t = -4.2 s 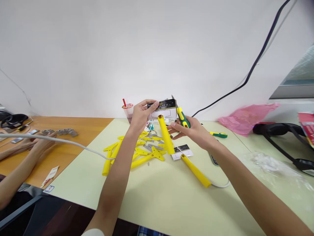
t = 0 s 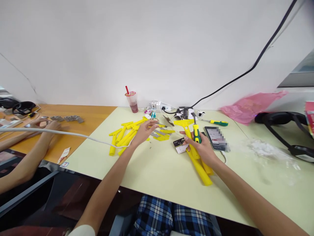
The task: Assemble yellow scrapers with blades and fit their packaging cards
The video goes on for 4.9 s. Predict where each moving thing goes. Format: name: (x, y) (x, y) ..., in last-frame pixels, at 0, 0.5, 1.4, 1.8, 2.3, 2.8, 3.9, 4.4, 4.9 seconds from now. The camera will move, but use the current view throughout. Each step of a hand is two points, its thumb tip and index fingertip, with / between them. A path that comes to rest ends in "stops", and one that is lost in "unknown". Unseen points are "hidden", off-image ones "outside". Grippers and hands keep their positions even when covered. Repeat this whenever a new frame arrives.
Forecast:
green and yellow screwdriver: (196, 130) (193, 133) (187, 138) stops
yellow T-shaped scraper handle: (189, 138) (189, 144) (184, 151) (182, 151) (183, 151) (183, 152) (183, 152) (183, 153) (187, 159)
flat yellow clamp plate: hidden (163, 137) (160, 130) (156, 124) (160, 127) (167, 131) (171, 132) (172, 134) (177, 141)
left hand: (159, 126)/(160, 123) (163, 139)/(163, 138) (159, 128)/(158, 123) (155, 125)/(151, 120) (160, 128)/(154, 123) (165, 133)/(159, 130) (167, 135)/(163, 132) (168, 138)/(165, 135) (172, 144)/(170, 139)
right hand: (184, 136)/(189, 136) (182, 138)/(186, 140) (178, 141)/(181, 143) (177, 143)/(181, 144) (177, 143)/(182, 144) (176, 144)/(183, 145) (176, 144)/(184, 146) (176, 144)/(184, 146) (177, 142)/(181, 144)

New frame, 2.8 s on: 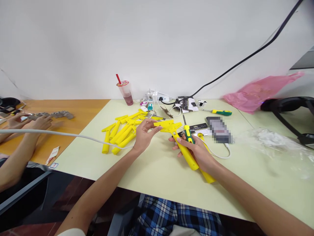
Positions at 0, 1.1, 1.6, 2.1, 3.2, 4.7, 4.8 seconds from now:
yellow T-shaped scraper handle: (183, 147) (183, 148) (184, 148) (187, 155) (188, 156) stops
flat yellow clamp plate: (164, 124) (169, 126) (170, 128) (176, 135) stops
left hand: (162, 127)/(156, 123) (165, 129)/(160, 125) (166, 132)/(162, 128) (170, 139)/(168, 133) (169, 137)/(169, 133) (150, 140)/(150, 142) (151, 140)/(151, 142)

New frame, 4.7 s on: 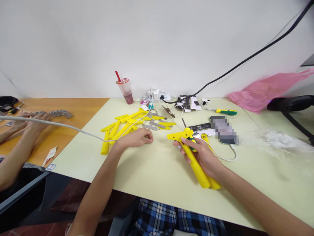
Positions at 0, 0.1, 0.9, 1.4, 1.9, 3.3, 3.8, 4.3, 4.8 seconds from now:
left hand: (151, 141)/(151, 143) (152, 141)/(152, 143) (148, 134)/(149, 128) (154, 129)/(154, 125) (158, 127)/(156, 128) (157, 127)/(154, 128) (172, 129)/(167, 130) (178, 138)/(174, 138) (178, 138)/(176, 134)

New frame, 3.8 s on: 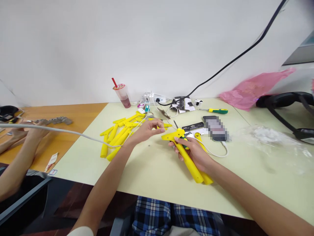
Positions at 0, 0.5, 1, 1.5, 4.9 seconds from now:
yellow T-shaped scraper handle: (186, 158) (187, 158) (187, 159) (188, 161) (178, 125)
flat yellow clamp plate: (172, 136) (174, 136) (173, 137) (171, 140) (159, 118)
left hand: (165, 129)/(162, 131) (171, 138)/(168, 139) (171, 138)/(170, 134) (168, 143)/(170, 138) (152, 121)/(155, 119)
right hand: (173, 138)/(174, 140) (173, 139)/(173, 140) (172, 141)/(173, 140) (170, 144)/(170, 143) unknown

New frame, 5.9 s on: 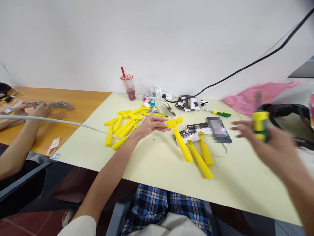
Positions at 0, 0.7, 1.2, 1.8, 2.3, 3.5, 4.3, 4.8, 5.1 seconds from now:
green and yellow screwdriver: hidden (188, 125) (186, 129) (184, 129) (184, 129) (182, 133) (181, 133) (185, 132) (192, 130)
yellow T-shaped scraper handle: (181, 140) (187, 144) (188, 149) (187, 150) (188, 150) (187, 153) (187, 154) (185, 150) (186, 144)
flat yellow clamp plate: (174, 123) (178, 125) (177, 128) (175, 130) (175, 129) (173, 134) (173, 136) (176, 129) (181, 124)
left hand: (167, 124)/(168, 120) (167, 116)/(170, 121) (154, 124)/(153, 124) (155, 122)/(156, 123) (157, 121)/(153, 122) (183, 131)/(178, 129) (179, 132)/(177, 133) (166, 113)/(165, 112) (169, 119)/(171, 113)

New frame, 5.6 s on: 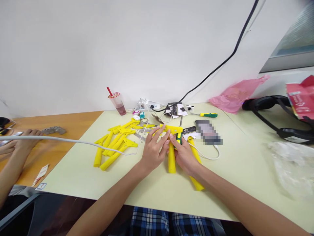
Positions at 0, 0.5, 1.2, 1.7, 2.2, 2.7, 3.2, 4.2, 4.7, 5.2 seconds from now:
green and yellow screwdriver: (179, 136) (176, 134) (174, 136) (171, 136) (162, 129) (152, 122) (151, 139) (152, 119) (151, 118) (153, 121)
yellow T-shaped scraper handle: (171, 150) (169, 152) (161, 151) (161, 152) (155, 143) (122, 135) (125, 138) (133, 140) (134, 144) (135, 145)
flat yellow clamp plate: (172, 130) (170, 130) (166, 130) (162, 131) (151, 126) (119, 120) (125, 121) (137, 124) (146, 128) (151, 132)
left hand: (167, 142)/(172, 130) (170, 143)/(173, 130) (168, 138)/(164, 133) (167, 138)/(161, 135) (154, 130)/(150, 129) (120, 124)/(116, 124) (124, 127)/(119, 122) (135, 131)/(131, 128) (139, 132)/(137, 129) (143, 133)/(141, 131)
right hand: (168, 135)/(172, 137) (166, 141)/(170, 139) (165, 141)/(165, 140) (163, 143)/(166, 140) unknown

